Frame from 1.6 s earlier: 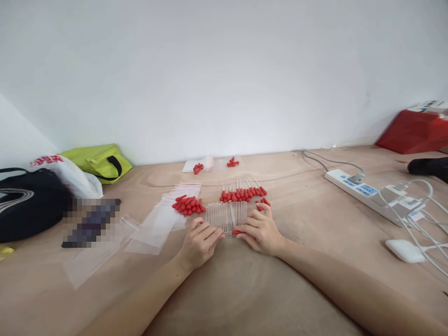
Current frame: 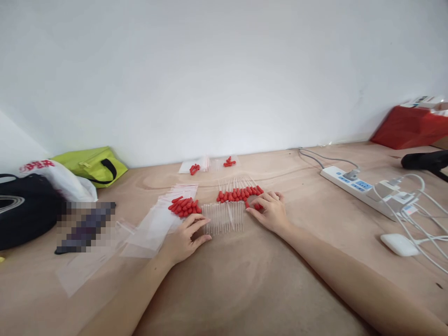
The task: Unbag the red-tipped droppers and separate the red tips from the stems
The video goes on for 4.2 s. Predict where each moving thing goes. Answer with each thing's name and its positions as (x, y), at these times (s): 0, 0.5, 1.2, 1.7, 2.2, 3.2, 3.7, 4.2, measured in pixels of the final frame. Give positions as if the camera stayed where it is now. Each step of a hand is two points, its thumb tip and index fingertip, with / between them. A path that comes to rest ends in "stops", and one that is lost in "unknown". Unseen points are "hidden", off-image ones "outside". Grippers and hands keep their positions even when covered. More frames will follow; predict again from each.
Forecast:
red dropper tip: (218, 199) (218, 199) (222, 214) (235, 230) (246, 218) (259, 205) hidden hidden
clear dropper stem: hidden (219, 187) (213, 216) (227, 231) (212, 223) (204, 220) hidden hidden
left hand: (208, 234)/(211, 222) (212, 187)/(220, 188) (206, 216)/(217, 211) (223, 232)/(228, 230) (202, 228)/(209, 223) (211, 227)/(210, 219) (222, 203)/(219, 201) (218, 199)/(216, 202)
right hand: (249, 207)/(253, 208) (253, 203)/(254, 207) (250, 208)/(249, 207) (236, 232)/(235, 229) (249, 220)/(245, 217) (248, 209)/(254, 207) (250, 206)/(251, 205) (253, 203)/(252, 205)

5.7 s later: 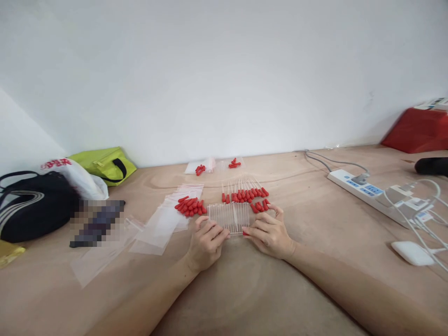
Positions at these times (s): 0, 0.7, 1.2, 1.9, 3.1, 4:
red dropper tip: (246, 233) (257, 225) (270, 200) hidden hidden hidden
clear dropper stem: (234, 233) (223, 225) (209, 211) (209, 215) hidden hidden
red dropper tip: hidden hidden hidden hidden (232, 195) (237, 222)
clear dropper stem: hidden hidden hidden hidden (234, 186) (225, 223)
left hand: (227, 232)/(229, 235) (214, 227)/(218, 228) (205, 217)/(211, 212) (221, 235)/(222, 221) (229, 187)/(235, 190) (220, 223)/(223, 223)
right hand: (246, 232)/(244, 232) (255, 225)/(253, 226) (269, 202)/(270, 200) (263, 201)/(265, 205) (264, 202)/(265, 207) (249, 223)/(248, 212)

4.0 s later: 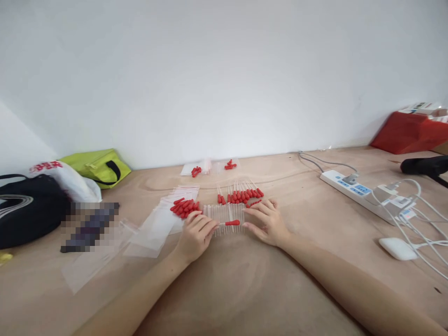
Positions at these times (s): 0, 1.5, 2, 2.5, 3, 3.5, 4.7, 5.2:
red dropper tip: (232, 223) (238, 241) (264, 204) (266, 200) hidden hidden hidden hidden
clear dropper stem: (221, 224) (229, 240) (207, 210) (210, 216) hidden hidden hidden hidden
red dropper tip: (219, 199) (219, 199) (219, 199) (219, 199) (219, 199) (219, 199) (233, 235) (235, 236)
clear dropper stem: hidden (218, 190) (218, 190) (218, 190) (218, 190) (218, 191) (228, 235) (227, 237)
left hand: (216, 225)/(219, 225) (220, 239)/(224, 240) (198, 220)/(204, 213) (210, 221)/(217, 220) (216, 233)/(218, 221) (213, 193)/(219, 197) (226, 234)/(228, 236) (222, 236)/(224, 239)
right hand: (245, 224)/(244, 213) (241, 244)/(243, 246) (262, 206)/(257, 203) (261, 201)/(262, 201) (262, 200)/(261, 203) (264, 198)/(263, 203) (234, 238)/(233, 231) (239, 238)/(238, 236)

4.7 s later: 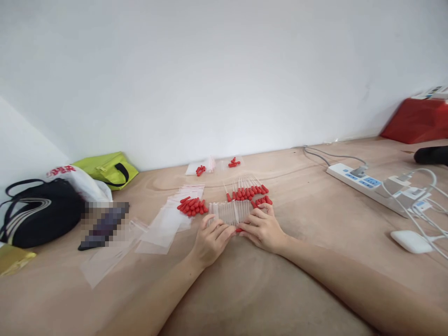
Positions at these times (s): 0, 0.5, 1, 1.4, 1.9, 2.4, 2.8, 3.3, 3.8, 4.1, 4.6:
red dropper tip: (239, 230) (241, 231) (258, 215) (274, 191) (273, 194) hidden hidden hidden hidden hidden hidden
clear dropper stem: (234, 230) (233, 232) (217, 223) (214, 204) (219, 214) hidden hidden hidden hidden hidden hidden
red dropper tip: (229, 197) (229, 197) (229, 197) (229, 197) (229, 197) (229, 197) (229, 197) (228, 198) (242, 225) (240, 230) (252, 225)
clear dropper stem: (226, 189) (226, 189) (226, 189) (226, 189) (226, 189) (226, 189) (225, 189) (217, 198) (233, 226) (232, 231) (219, 228)
left hand: (231, 229)/(234, 231) (228, 232)/(230, 234) (213, 227)/(217, 227) (210, 211)/(217, 205) (225, 222)/(228, 221) (214, 202)/(218, 201) (222, 190)/(226, 192) (210, 199)/(216, 198) (227, 229)/(234, 226) (229, 231)/(232, 232) (214, 230)/(217, 234)
right hand: (240, 233)/(238, 227) (244, 233)/(243, 231) (259, 219)/(255, 220) (272, 193)/(271, 190) (271, 194)/(275, 195) (274, 193)/(273, 198) (275, 192)/(274, 197) (273, 194)/(271, 195) (241, 229)/(240, 224) (243, 232)/(241, 229) (256, 224)/(256, 229)

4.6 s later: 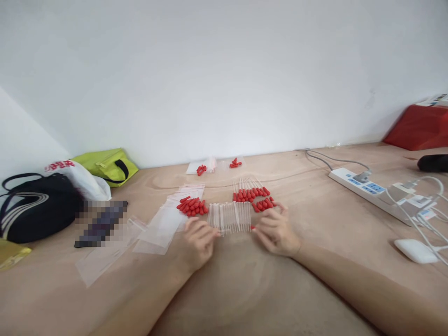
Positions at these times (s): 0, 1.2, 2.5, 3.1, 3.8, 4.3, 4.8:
red dropper tip: (253, 229) (274, 198) hidden hidden hidden hidden hidden
clear dropper stem: (220, 231) (221, 217) hidden hidden hidden hidden hidden
red dropper tip: hidden hidden (239, 193) (236, 190) (245, 230) (244, 235) (246, 235)
clear dropper stem: hidden hidden hidden (228, 188) (238, 231) (239, 235) (239, 235)
left hand: (214, 232)/(217, 236) (233, 236)/(232, 220) (235, 189)/(241, 192) (225, 191)/(233, 189) (238, 230)/(240, 230) (236, 233)/(239, 235) (237, 234)/(239, 235)
right hand: (257, 228)/(258, 232) (273, 197)/(275, 199) (277, 194)/(275, 201) (276, 195)/(274, 197) (245, 233)/(246, 229) (249, 235)/(251, 238) (252, 237)/(252, 241)

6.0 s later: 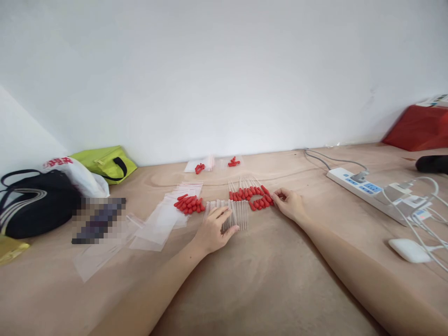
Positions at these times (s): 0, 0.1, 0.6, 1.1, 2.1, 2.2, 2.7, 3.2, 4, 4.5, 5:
red dropper tip: (265, 189) (265, 189) (265, 189) (264, 183) (240, 223) (240, 223) (254, 205) (271, 188) hidden hidden hidden
clear dropper stem: (258, 181) (258, 181) (258, 181) (256, 180) (233, 224) (232, 225) (219, 208) (222, 207) hidden hidden hidden
left hand: (234, 226)/(234, 212) (235, 233)/(235, 214) (230, 230)/(231, 214) (225, 220)/(227, 210) (228, 223)/(231, 224) (229, 224)/(231, 225) (211, 215)/(216, 211) (220, 210)/(227, 206) (236, 234)/(232, 214) (234, 231)/(228, 210) (233, 231)/(226, 208)
right hand: (271, 194)/(273, 199) (271, 193)/(273, 199) (274, 189)/(276, 192) (264, 182)/(267, 188) (245, 222)/(245, 221) (246, 222)/(245, 222) (261, 206)/(258, 204) (274, 192)/(276, 191) (269, 196)/(272, 198) (267, 188)/(268, 192) unknown

